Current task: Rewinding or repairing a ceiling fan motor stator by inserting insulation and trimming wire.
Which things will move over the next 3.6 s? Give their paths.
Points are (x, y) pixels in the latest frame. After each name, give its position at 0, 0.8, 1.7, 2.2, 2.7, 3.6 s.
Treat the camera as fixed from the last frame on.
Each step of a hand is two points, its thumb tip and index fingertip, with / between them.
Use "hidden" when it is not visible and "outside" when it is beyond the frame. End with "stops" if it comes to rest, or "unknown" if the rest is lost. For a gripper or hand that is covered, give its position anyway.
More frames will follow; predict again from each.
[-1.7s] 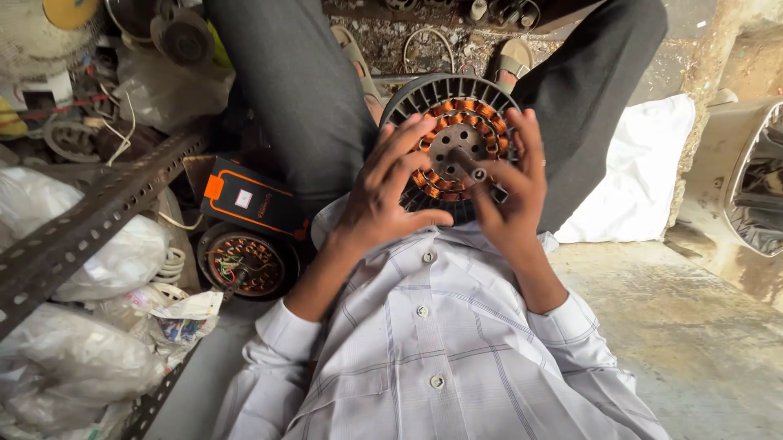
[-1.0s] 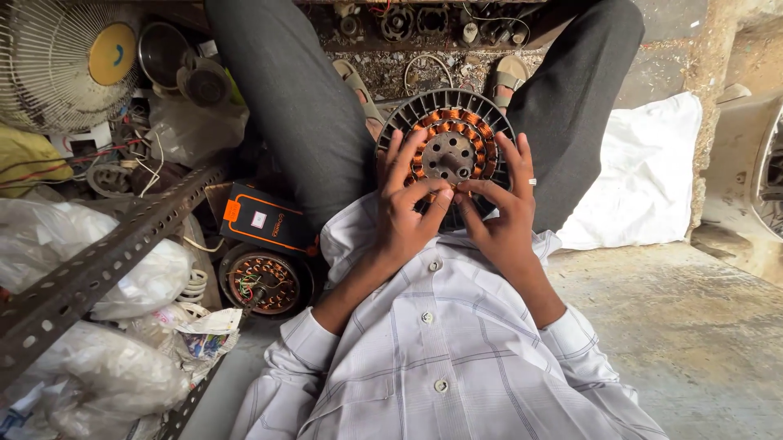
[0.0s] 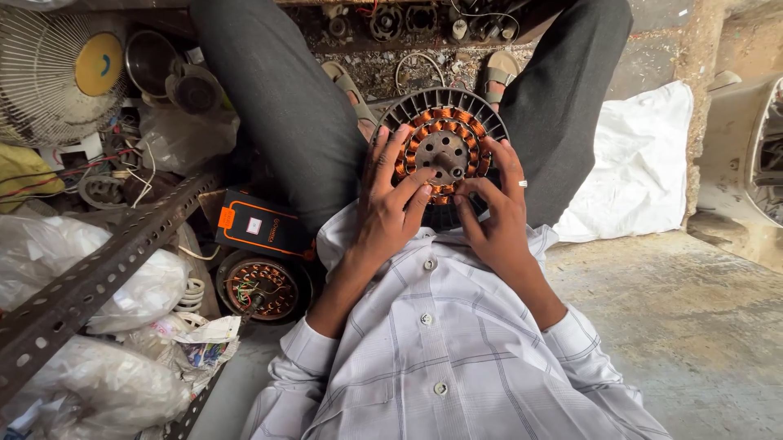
copper-wound fan stator with shaft: (443, 155) (443, 157) (441, 161) (445, 165) (445, 164) (453, 193)
left hand: (427, 187)/(431, 173) (449, 192)/(446, 188) (439, 205)/(421, 186) (425, 140)/(421, 117) (430, 143)/(438, 141) (424, 123)/(444, 127)
right hand: (460, 198)/(464, 192) (456, 201)/(458, 192) (463, 189)/(466, 173) (467, 192)/(470, 182) (507, 178)/(536, 147) (500, 187)/(478, 164)

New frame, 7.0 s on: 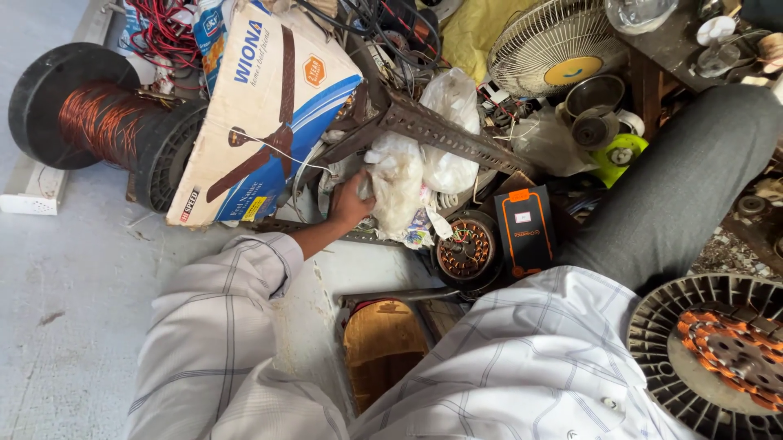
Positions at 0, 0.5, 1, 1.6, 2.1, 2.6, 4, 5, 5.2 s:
left hand: (373, 198)/(364, 169) (371, 188)/(371, 182) (361, 203)/(360, 192) (323, 200)/(321, 194) unknown

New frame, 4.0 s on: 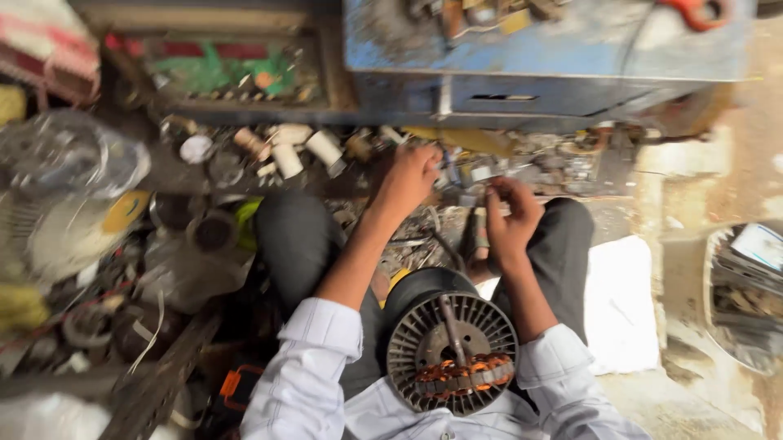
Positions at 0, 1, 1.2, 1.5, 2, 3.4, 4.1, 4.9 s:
orange-handled scissors: (688, 6) (690, 24) (687, 24) (765, 104) (498, 219) (474, 261) stops
small white insulation paper strip: hidden hidden hidden (439, 157) (479, 229) (464, 225) stops
left hand: (433, 170)/(433, 165) (435, 168)/(448, 152) (437, 163)/(446, 148) (440, 163)/(444, 152) (469, 233)/(478, 213) (466, 223)/(452, 230) stops
right hand: (494, 189)/(497, 185) (703, 51)/(699, 11) (709, 51)/(705, 14) (736, 145)/(758, 138) (479, 233)/(517, 196) (474, 291)/(459, 252) (479, 289)/(461, 247) (480, 288)/(460, 255)

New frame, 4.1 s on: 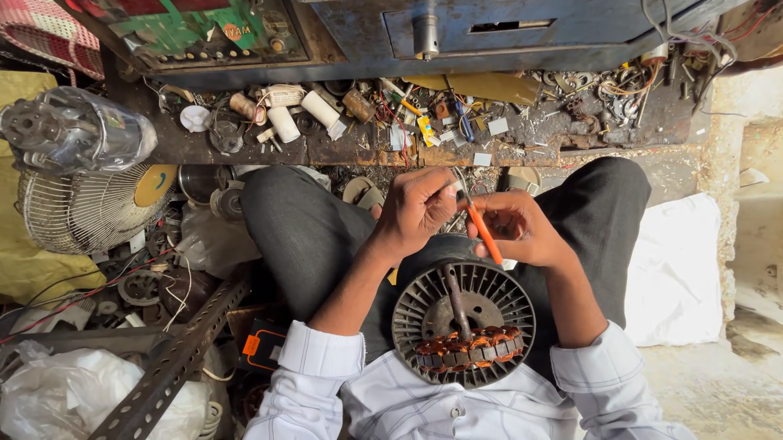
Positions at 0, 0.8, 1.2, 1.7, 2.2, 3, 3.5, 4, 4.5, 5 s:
orange-handled scissors: (477, 218) (475, 219) (477, 218) (477, 218) (477, 218) (482, 219) (499, 189) (485, 198) (472, 218) (474, 216)
right hand: (475, 254)/(458, 209) (478, 252)/(459, 217) (478, 250)/(459, 218) (478, 248)/(459, 215) (483, 244)/(461, 217) (484, 247)/(468, 223) (490, 225)/(478, 197) (474, 228)/(468, 192) (472, 252)/(454, 224) (476, 251)/(459, 219)

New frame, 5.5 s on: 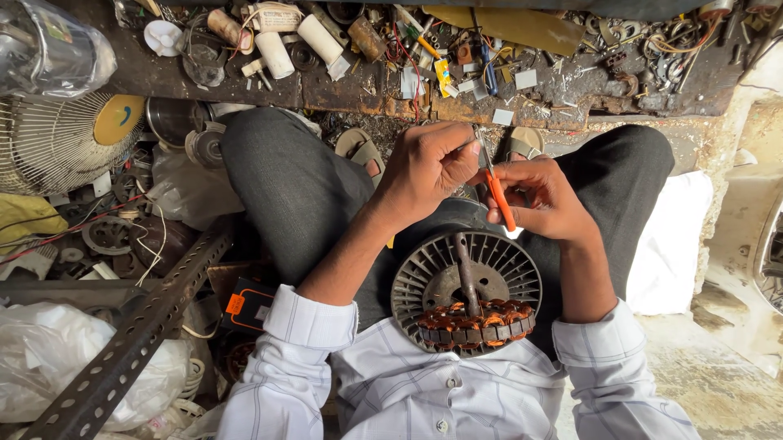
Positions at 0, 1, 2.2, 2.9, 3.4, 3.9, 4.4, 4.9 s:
orange-handled scissors: (494, 183) (498, 185) (520, 159) (543, 141) (547, 135) (545, 137) (546, 138) (538, 135)
small white insulation paper strip: (477, 145) (473, 142) (482, 143) (495, 163) (501, 170) (497, 170) (493, 160) (494, 153)
left hand: (483, 145)/(452, 157) (477, 139)/(447, 157) (480, 141)/(474, 145) (497, 168)/(474, 174) (497, 173)/(490, 179) (495, 173)/(479, 174) (482, 166)/(467, 166) (488, 156)/(485, 150)
right hand: (496, 215)/(475, 181) (504, 211)/(481, 181) (498, 193)/(494, 162) (503, 168)/(519, 138) (508, 170)/(520, 140) (506, 171)/(522, 141) (506, 162)/(525, 137) (507, 154)/(524, 132)

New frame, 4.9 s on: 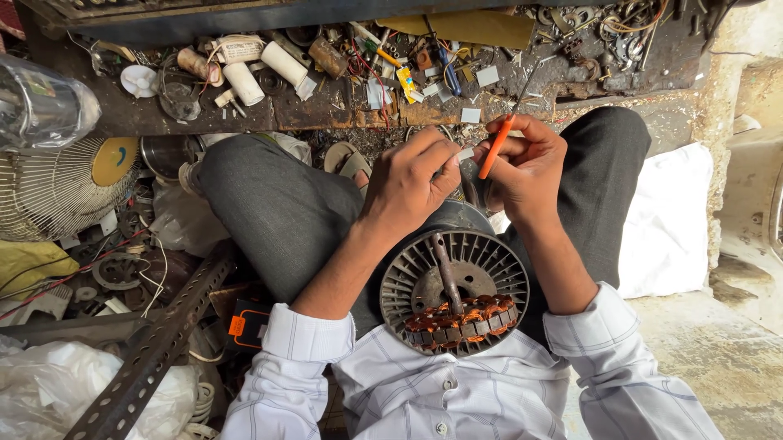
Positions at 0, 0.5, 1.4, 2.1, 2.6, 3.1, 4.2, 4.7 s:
orange-handled scissors: (503, 132) (502, 133) (514, 114) (544, 71) (539, 83) (539, 83) (539, 83) hidden
small white insulation paper strip: (465, 154) (464, 150) (449, 143) (431, 126) (478, 194) (561, 253) (479, 404) (475, 357)
left hand: (457, 158)/(454, 152) (453, 156)/(451, 149) (443, 141)/(442, 144) (428, 129)/(434, 128) (476, 198)/(468, 192) (427, 279)/(418, 263) (467, 396)/(461, 386) (447, 359)/(445, 323)
right hand: (479, 153)/(494, 129) (476, 155)/(491, 130) (493, 132)/(512, 110) (548, 95)/(567, 81) (486, 205)/(487, 191) (558, 255)/(573, 257) (485, 374)/(512, 409) (485, 361)/(485, 358)

